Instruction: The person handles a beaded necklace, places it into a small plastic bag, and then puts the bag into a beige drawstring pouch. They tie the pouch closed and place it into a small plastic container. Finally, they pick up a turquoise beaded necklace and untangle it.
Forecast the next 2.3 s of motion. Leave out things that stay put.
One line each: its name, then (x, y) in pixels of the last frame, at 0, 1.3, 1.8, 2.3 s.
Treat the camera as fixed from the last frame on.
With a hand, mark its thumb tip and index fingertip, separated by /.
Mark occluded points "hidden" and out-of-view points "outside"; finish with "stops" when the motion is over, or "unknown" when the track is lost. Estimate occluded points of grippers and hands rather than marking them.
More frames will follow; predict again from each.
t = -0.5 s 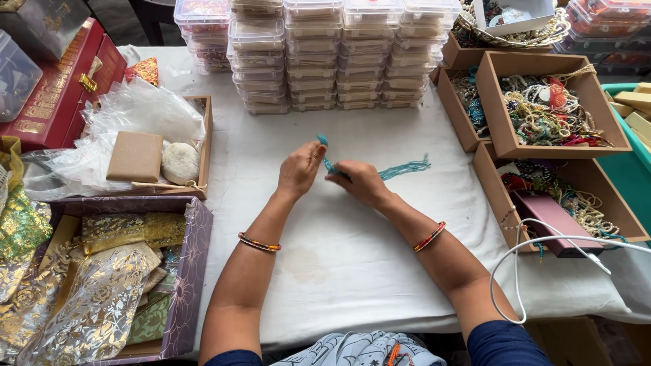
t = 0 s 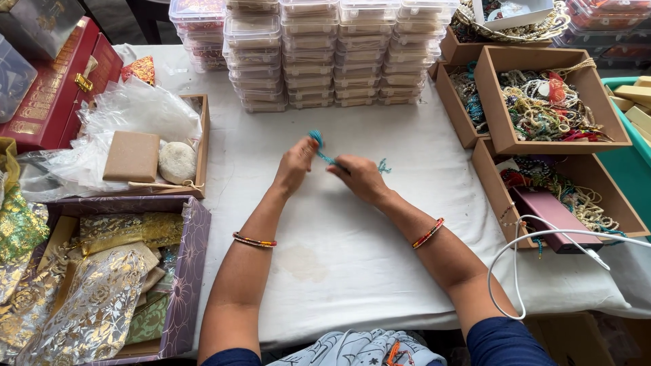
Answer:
turquoise beaded necklace: (321, 151) (329, 163) stops
left hand: (311, 140)/(325, 147) (334, 172)/(335, 170) (329, 174)/(331, 174) (329, 167)/(330, 168)
right hand: (328, 171)/(339, 170) (339, 160)/(331, 155) (332, 182)/(336, 162) (327, 178)/(335, 162)

